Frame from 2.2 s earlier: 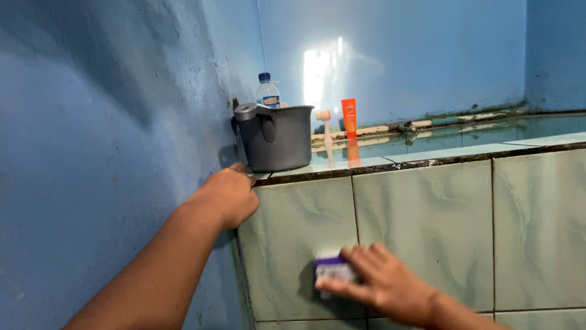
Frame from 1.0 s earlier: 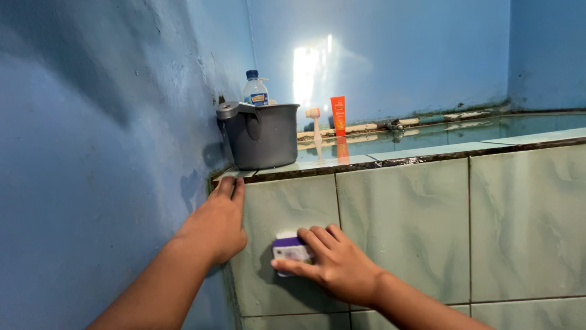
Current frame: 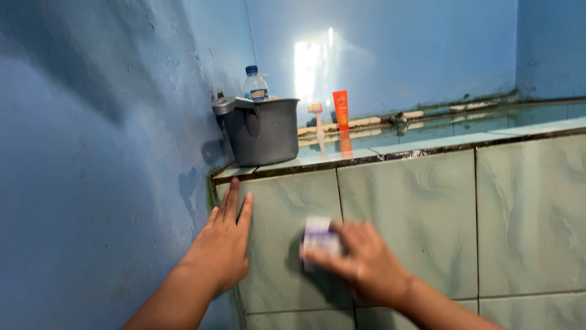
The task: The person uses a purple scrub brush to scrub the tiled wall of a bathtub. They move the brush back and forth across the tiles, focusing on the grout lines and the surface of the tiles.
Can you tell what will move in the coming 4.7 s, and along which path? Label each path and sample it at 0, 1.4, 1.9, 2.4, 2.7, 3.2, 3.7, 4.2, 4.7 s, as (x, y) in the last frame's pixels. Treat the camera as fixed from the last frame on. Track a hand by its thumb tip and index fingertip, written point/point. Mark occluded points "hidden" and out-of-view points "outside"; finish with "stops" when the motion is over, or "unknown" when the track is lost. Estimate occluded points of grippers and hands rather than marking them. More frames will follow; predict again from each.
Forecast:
purple scrub brush: (321, 242) (354, 314) (286, 319) (290, 324) (268, 320) (307, 318) (338, 322) (265, 319) outside
left hand: (236, 250)/(245, 193) (232, 249)/(250, 192) (238, 248)/(252, 192) (237, 244)/(251, 192) (238, 245)/(252, 193) (235, 246)/(251, 193) (234, 246)/(252, 192) (240, 248)/(253, 194) (242, 260)/(244, 206)
right hand: (343, 272)/(309, 260) outside outside outside outside outside outside outside outside

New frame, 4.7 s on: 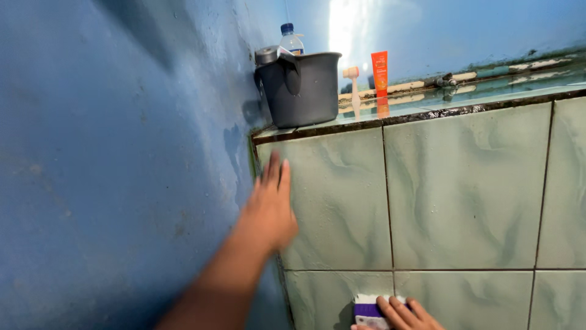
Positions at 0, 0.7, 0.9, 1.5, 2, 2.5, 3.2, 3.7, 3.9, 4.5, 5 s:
purple scrub brush: (373, 313) (310, 323) (295, 291) (302, 305) outside (327, 314) (314, 312) (314, 316) outside outside outside
left hand: (283, 214)/(283, 164) (297, 310)/(292, 304) (297, 315)/(290, 312) (294, 317)/(288, 309) (287, 328)/(285, 319) (296, 329)/(293, 309) outside/(299, 308) outside/(295, 313) outside/(298, 313) outside/(297, 312) outside/(301, 315)
right hand: (372, 322)/(352, 319) (317, 319)/(305, 310) (323, 317)/(306, 306) (316, 325)/(306, 314) outside outside/(329, 329) outside/(311, 325) outside outside outside outside

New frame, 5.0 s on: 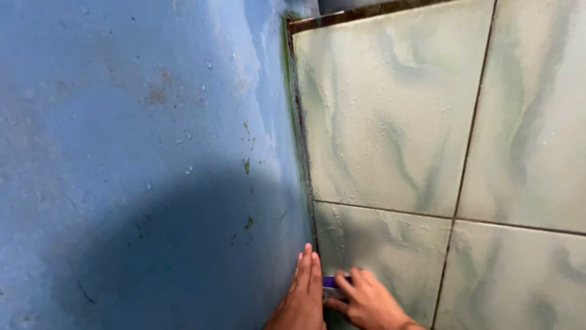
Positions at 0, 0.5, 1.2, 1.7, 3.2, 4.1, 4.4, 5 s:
purple scrub brush: (336, 285) (333, 300) (333, 306) (361, 314) (360, 244) (415, 267) (409, 289) (412, 300)
left hand: (316, 307)/(313, 257) (311, 307)/(310, 257) (315, 309)/(310, 257) (324, 317)/(315, 258) (342, 296)/(333, 237) (349, 305)/(333, 255) (362, 301)/(351, 247) (379, 297)/(364, 242)
right hand: (350, 313)/(336, 306) (342, 325)/(331, 318) (341, 324)/(337, 316) outside (376, 276)/(348, 264) (430, 285)/(395, 278) (430, 301)/(392, 292) (421, 321)/(395, 316)

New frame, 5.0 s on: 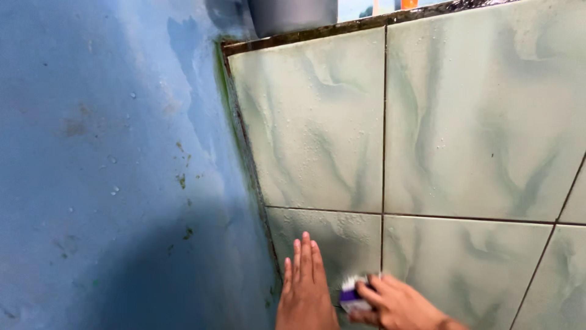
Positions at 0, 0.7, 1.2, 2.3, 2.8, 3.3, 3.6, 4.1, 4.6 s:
purple scrub brush: (357, 293) (363, 272) (367, 316) (341, 323) (311, 312) (322, 313) (317, 313) (315, 310) (325, 316)
left hand: (327, 295)/(310, 243) (327, 292)/(316, 252) (321, 293)/(314, 262) (314, 300)/(309, 278) (293, 310)/(287, 288) (287, 323)/(282, 300) outside/(286, 304) (289, 327)/(284, 307) (294, 329)/(289, 316)
right hand: (365, 313)/(341, 311) (379, 289)/(345, 286) (377, 320)/(361, 306) outside/(339, 318) outside/(312, 326) (334, 329)/(310, 325) outside/(316, 329) (334, 329)/(313, 326) outside/(318, 328)

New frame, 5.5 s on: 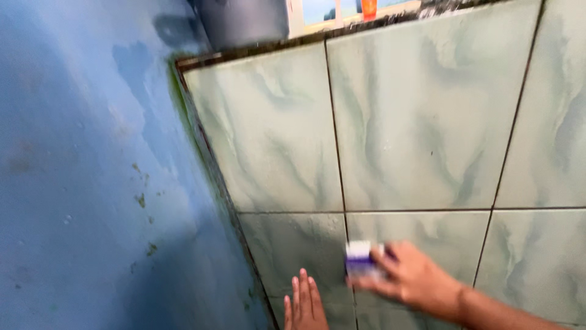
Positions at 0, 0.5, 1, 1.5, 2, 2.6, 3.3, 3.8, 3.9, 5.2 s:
purple scrub brush: (365, 260) (363, 279) (354, 264) (376, 311) (375, 274) (384, 275) (426, 241) (386, 237) (425, 239) (372, 235)
left hand: (313, 300)/(309, 279) (317, 297)/(312, 272) (326, 290)/(316, 255) (342, 285)/(319, 238) (337, 279)/(316, 229) (353, 286)/(325, 227) (369, 271)/(345, 224) (371, 282)/(341, 222) (375, 278)/(345, 220) (340, 278)/(329, 228)
right hand: (390, 285)/(355, 286) (383, 302)/(356, 297) (378, 285)/(343, 276) (387, 308)/(376, 298) (392, 284)/(362, 283) (392, 284)/(361, 283) (432, 267)/(406, 248) (399, 266)/(370, 248) (447, 277)/(403, 248) (386, 254)/(350, 239)

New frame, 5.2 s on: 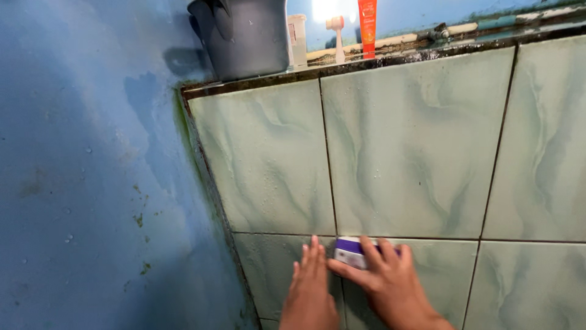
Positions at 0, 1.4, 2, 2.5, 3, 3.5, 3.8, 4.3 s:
purple scrub brush: (357, 254) (455, 298) (448, 295) (402, 320) outside outside outside outside
left hand: (326, 297)/(317, 246) (366, 304)/(335, 247) outside/(359, 271) outside/(362, 312) outside outside outside outside
right hand: (371, 274)/(335, 257) (473, 322)/(427, 307) (460, 316)/(418, 304) outside outside outside outside outside

